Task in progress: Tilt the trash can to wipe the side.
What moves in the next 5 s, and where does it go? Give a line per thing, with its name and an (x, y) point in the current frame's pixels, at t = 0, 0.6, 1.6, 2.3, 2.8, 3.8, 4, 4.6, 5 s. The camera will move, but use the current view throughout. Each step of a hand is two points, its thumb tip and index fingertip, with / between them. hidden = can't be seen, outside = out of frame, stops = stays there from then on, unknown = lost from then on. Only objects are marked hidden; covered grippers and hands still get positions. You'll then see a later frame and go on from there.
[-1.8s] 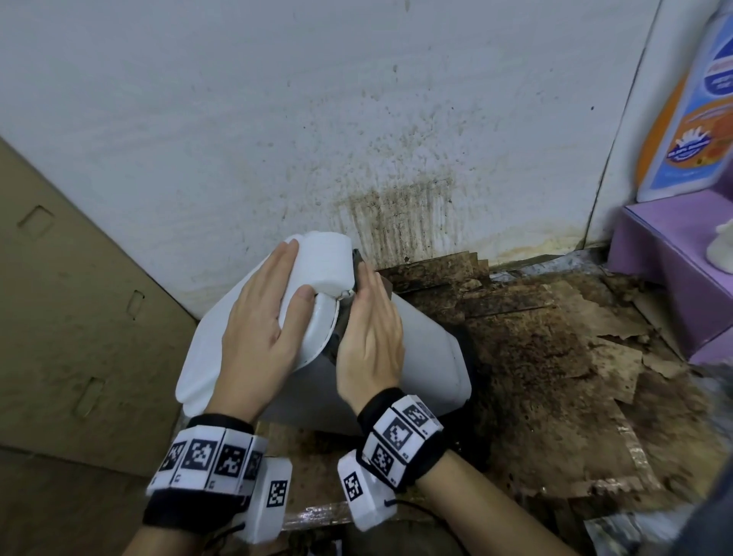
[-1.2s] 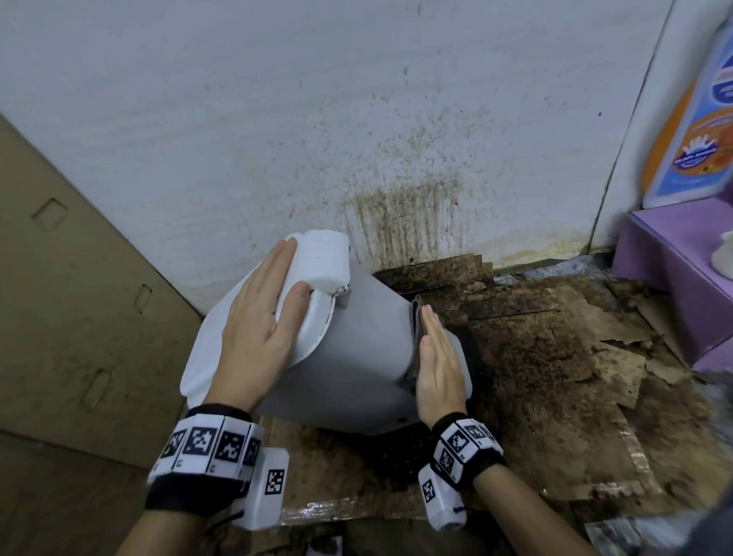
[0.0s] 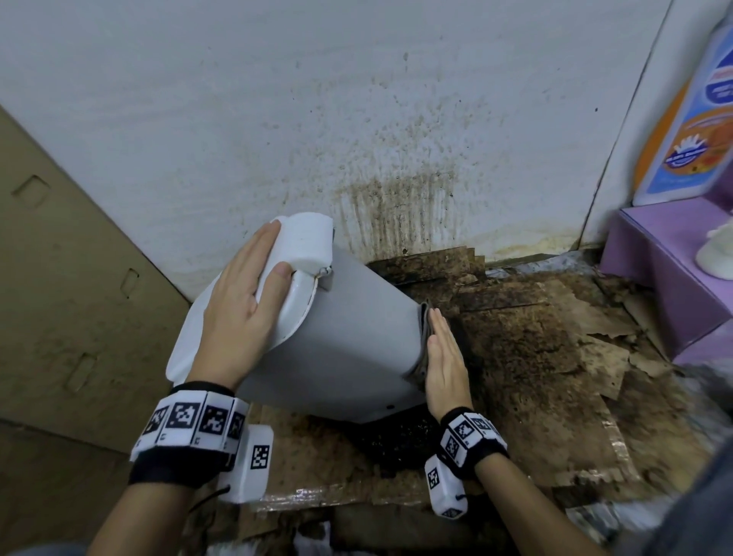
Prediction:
dark folded cloth: (423, 344) (348, 310) (402, 331) (356, 315) (401, 334) (414, 322) (429, 336) (340, 302) (383, 316)
right hand: (435, 335)/(433, 311) (359, 309)/(361, 270) (419, 320)/(415, 295) (363, 318)/(368, 277) (413, 330)/(413, 301) (422, 311)/(417, 292) (436, 318)/(431, 301) (356, 261)/(348, 234) (399, 310)/(393, 279)

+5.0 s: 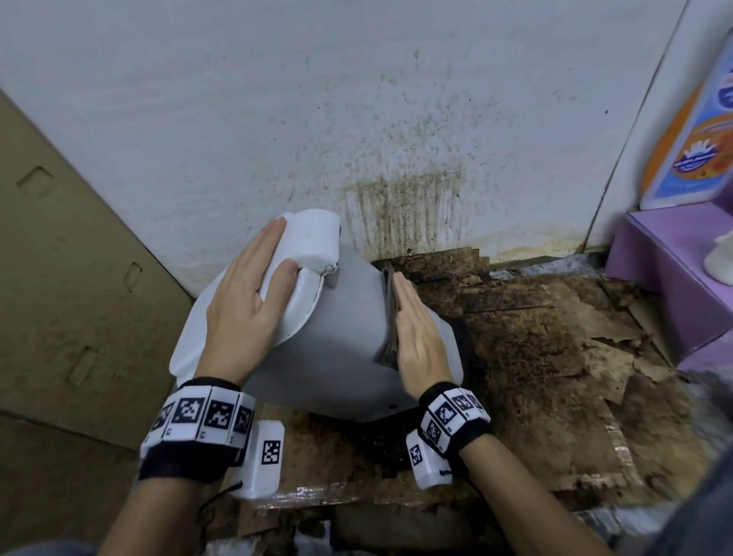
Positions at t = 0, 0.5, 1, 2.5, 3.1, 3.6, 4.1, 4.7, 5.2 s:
dark folded cloth: (389, 315) (429, 341) (351, 298) (392, 306) (360, 304) (435, 348) (408, 336) (369, 322) (432, 363)
right hand: (406, 309)/(399, 279) (443, 335)/(439, 308) (369, 288)/(367, 254) (405, 281)/(397, 268) (375, 298)/(372, 263) (449, 344)/(446, 320) (428, 330)/(423, 300) (378, 332)/(381, 289) (436, 370)/(448, 334)

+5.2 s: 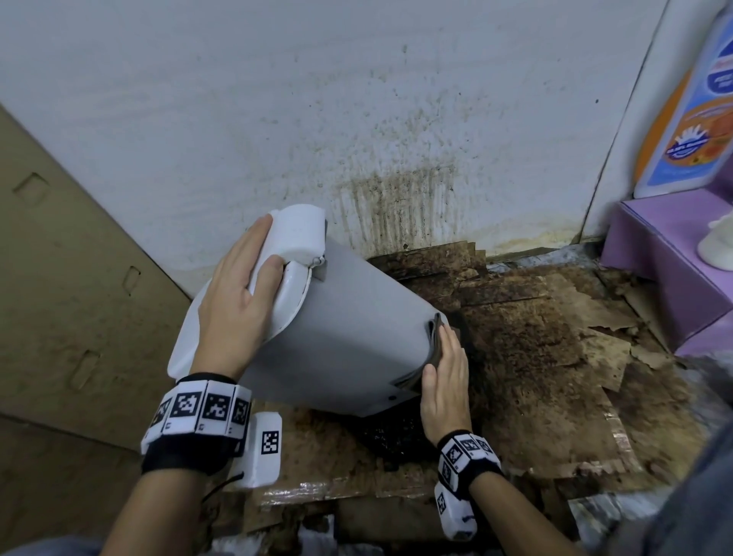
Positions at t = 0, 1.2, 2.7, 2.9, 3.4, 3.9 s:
grey trash can with white lid: (309, 319) (307, 321) (311, 315) (323, 311) (354, 308) (395, 317)
dark folded cloth: (428, 355) (406, 329) (381, 242) (385, 228) (456, 222) (514, 238)
left hand: (267, 255)/(267, 216) (272, 256)/(270, 216) (333, 257)/(322, 212) (344, 251)/(343, 209) (336, 245)/(351, 217) (305, 284)/(281, 279)
right hand: (433, 362)/(443, 326) (414, 326)/(418, 297) (395, 207)/(380, 188) (384, 213)/(385, 190) (448, 222)/(449, 194) (517, 239)/(506, 215)

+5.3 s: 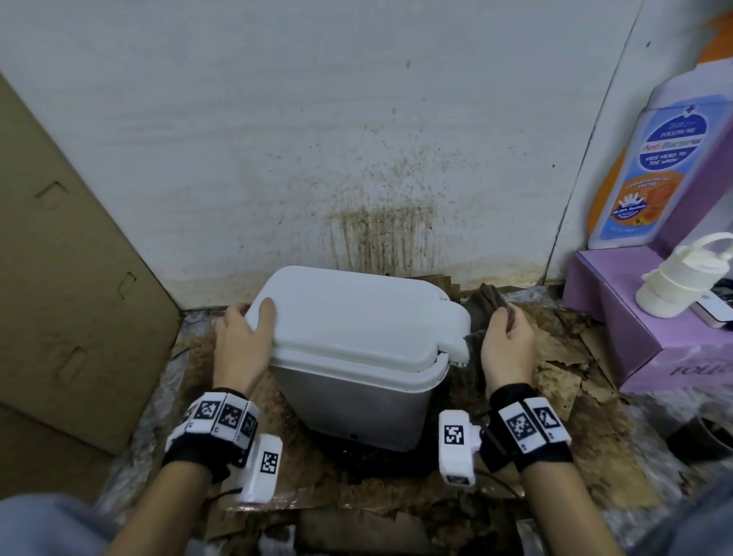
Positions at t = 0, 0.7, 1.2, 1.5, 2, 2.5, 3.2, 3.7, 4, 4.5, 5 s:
grey trash can with white lid: (357, 350) (357, 345) (358, 343) (365, 338) (373, 337) (363, 344) (380, 336) (367, 339) (360, 340) (319, 342) (308, 344)
dark folded cloth: (486, 307) (423, 284) (436, 291) (446, 310) (440, 331) (420, 300) (440, 318) (427, 322) (418, 319) (376, 344) (338, 339)
left hand: (267, 294)/(247, 306) (345, 329)/(258, 334) (349, 336)/(263, 322) (342, 319)/(283, 283) (342, 302)/(316, 268) (342, 320)/(309, 295) (359, 322)/(339, 277) (342, 323)/(328, 282) (335, 324)/(316, 281) (338, 321)/(320, 288) (305, 324)/(296, 289)
right hand: (505, 307)/(491, 300) (408, 286)/(407, 269) (411, 297)/(414, 275) (417, 301)/(430, 279) (438, 313)/(442, 294) (410, 296)/(411, 280) (411, 316)/(442, 285) (423, 316)/(432, 293) (422, 317)/(419, 294) (382, 318)/(374, 301) (345, 334)/(344, 306)

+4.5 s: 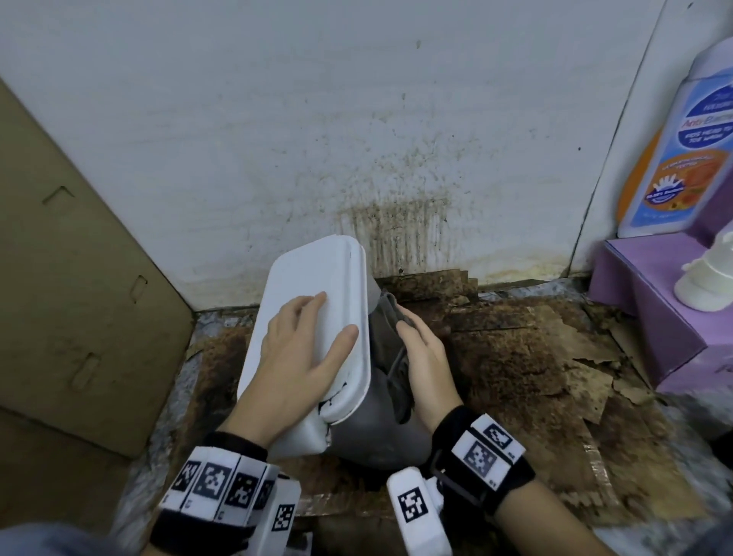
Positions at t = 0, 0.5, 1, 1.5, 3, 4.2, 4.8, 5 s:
grey trash can with white lid: (329, 350) (318, 352) stops
dark folded cloth: (391, 350) (349, 345) (339, 373) (339, 359) (388, 399) (340, 375) (400, 403) (381, 401)
left hand: (348, 328)/(329, 291) (314, 330)/(304, 292) (301, 329)/(298, 294) (315, 325)/(294, 285) (312, 334)/(287, 287) (306, 335)/(279, 289) (318, 336)/(289, 286) (318, 335)/(291, 285)
right hand: (397, 321)/(387, 303) (357, 340)/(355, 309) (349, 360)/(345, 323) (346, 360)/(350, 323) (399, 391)/(397, 367) (357, 370)/(356, 337) (405, 400)/(414, 381) (389, 391)/(400, 369)

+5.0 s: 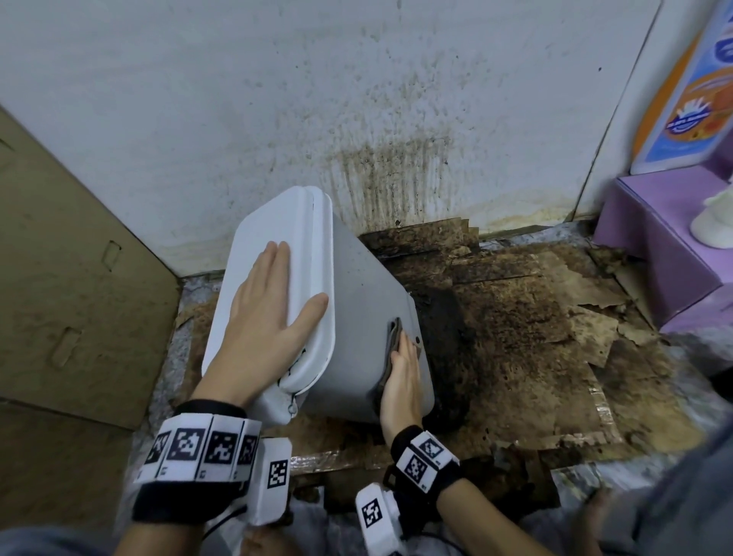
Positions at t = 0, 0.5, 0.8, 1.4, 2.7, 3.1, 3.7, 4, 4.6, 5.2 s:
grey trash can with white lid: (316, 310) (315, 310) (314, 313) (312, 313) (310, 312) (302, 313) stops
dark folded cloth: (388, 360) (340, 321) (385, 351) (367, 346) (352, 335) (327, 278) (361, 286) (391, 307) (342, 284) (364, 294)
left hand: (319, 294)/(282, 239) (319, 295)/(284, 241) (323, 294)/(286, 240) (312, 296)/(276, 243) (306, 297)/(272, 243) (302, 300)/(268, 243) (297, 301)/(266, 243) (293, 300)/(263, 243) (288, 300)/(260, 245) (286, 301)/(257, 244)
right hand: (397, 349)/(405, 325) (353, 325)/(351, 284) (396, 348)/(393, 316) (376, 340)/(380, 305) (361, 332)/(365, 296) (323, 279)/(333, 249) (358, 279)/(367, 255) (393, 304)/(397, 288) (342, 276)/(350, 249) (364, 289)/(372, 266)

